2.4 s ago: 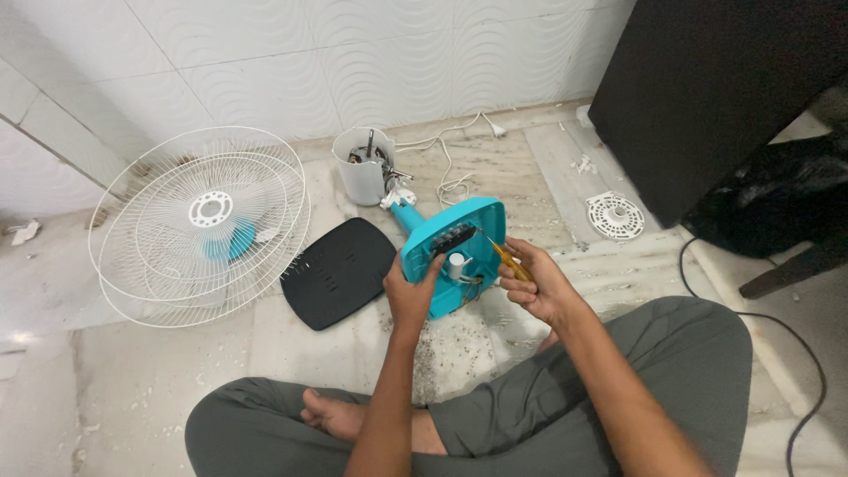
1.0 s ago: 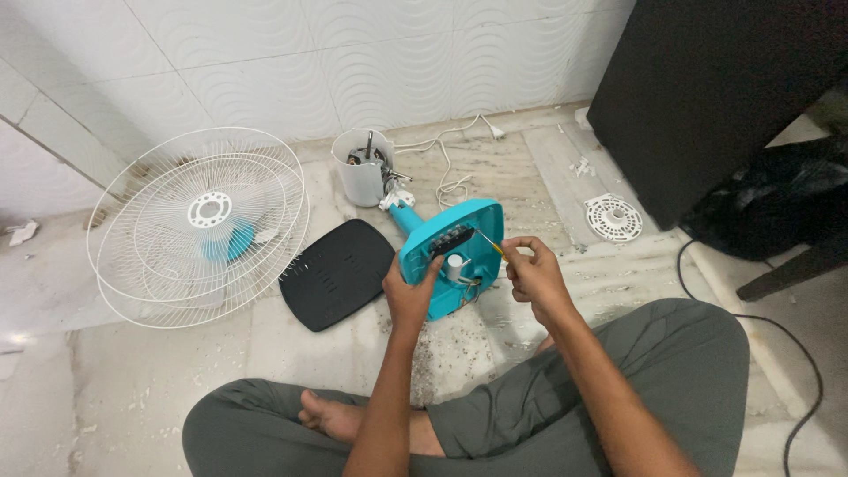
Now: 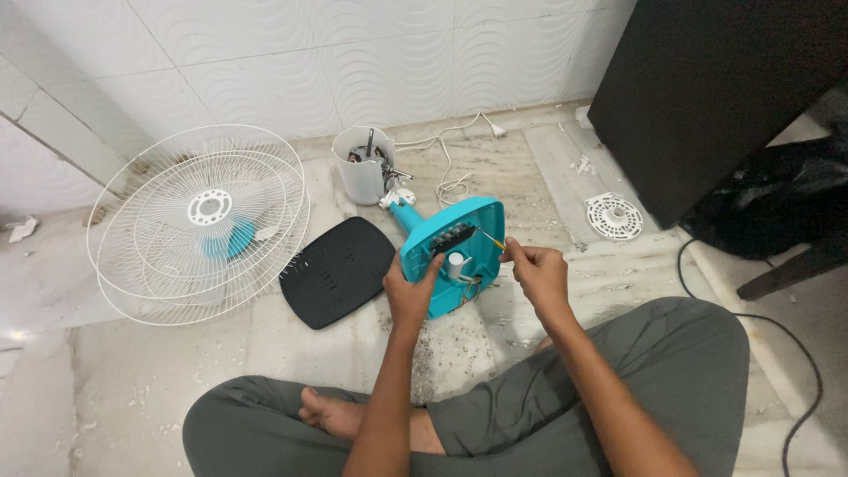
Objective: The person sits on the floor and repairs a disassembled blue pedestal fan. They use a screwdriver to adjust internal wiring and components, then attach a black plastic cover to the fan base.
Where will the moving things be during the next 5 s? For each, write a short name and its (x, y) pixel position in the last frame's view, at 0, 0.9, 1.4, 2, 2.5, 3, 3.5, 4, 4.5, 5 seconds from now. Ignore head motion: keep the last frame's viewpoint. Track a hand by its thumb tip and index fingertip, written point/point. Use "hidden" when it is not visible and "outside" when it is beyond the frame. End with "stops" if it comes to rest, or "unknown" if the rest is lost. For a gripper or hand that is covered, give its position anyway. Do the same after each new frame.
right hand: (508, 239)/(503, 259) (500, 254)/(509, 247) (508, 242)/(507, 257) (507, 256)/(515, 249) (502, 246)/(508, 248) (496, 250)/(507, 249) (498, 256)/(506, 248) (503, 244)/(507, 249) (502, 256)/(507, 245) (499, 253)/(504, 242)

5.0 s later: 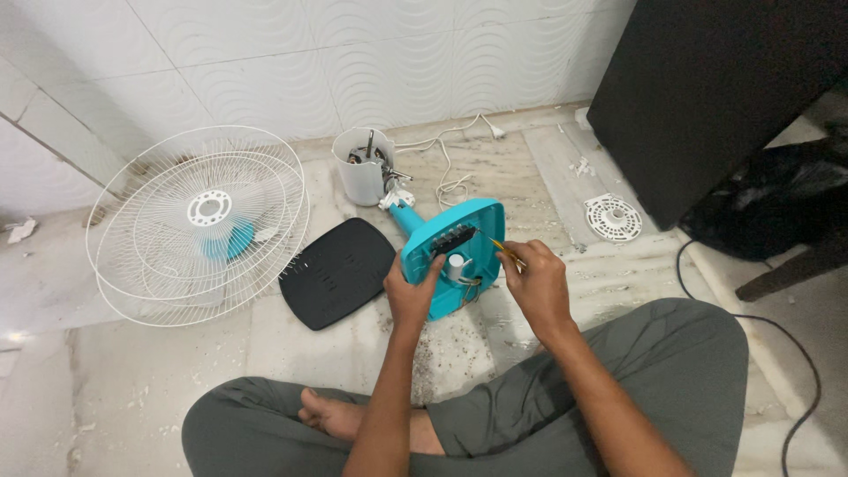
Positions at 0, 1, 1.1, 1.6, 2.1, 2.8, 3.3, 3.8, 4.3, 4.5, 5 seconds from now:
yellow-handled screwdriver: (505, 250) (502, 251) (501, 249) (502, 251) (503, 252) (505, 252) (500, 247) (494, 238) (495, 238) (495, 238) (575, 249)
right hand: (500, 255)/(504, 243) (509, 237)/(495, 257) (508, 238)/(496, 256) (494, 251)/(505, 249) (493, 254)/(504, 249) (495, 253)/(504, 248) (496, 252)/(501, 248) (489, 241)/(500, 242) (490, 237)/(500, 241) (490, 242)/(502, 243) (572, 255)/(577, 250)

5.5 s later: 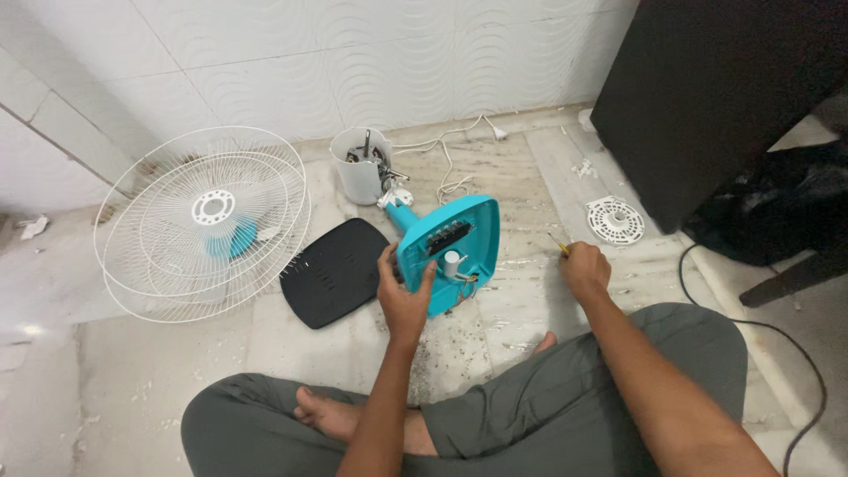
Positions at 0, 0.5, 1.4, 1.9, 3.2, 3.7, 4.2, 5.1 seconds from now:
yellow-handled screwdriver: (563, 249) (532, 255) (465, 268) (467, 268) (465, 265) (470, 264) (454, 266) (463, 280)
left hand: (435, 263)/(397, 245) (427, 259)/(403, 239) (423, 257)/(408, 243) (423, 256)/(410, 243) (425, 258)/(411, 247) (428, 259)/(412, 247) (427, 259)/(411, 247) (431, 259)/(419, 242)
right hand: (565, 258)/(566, 256) (504, 250)/(507, 247) (438, 262)/(438, 254) (437, 262)/(438, 254) (434, 258)/(437, 256) (436, 260)/(440, 254) (437, 262)/(438, 252) (457, 282)/(461, 271)

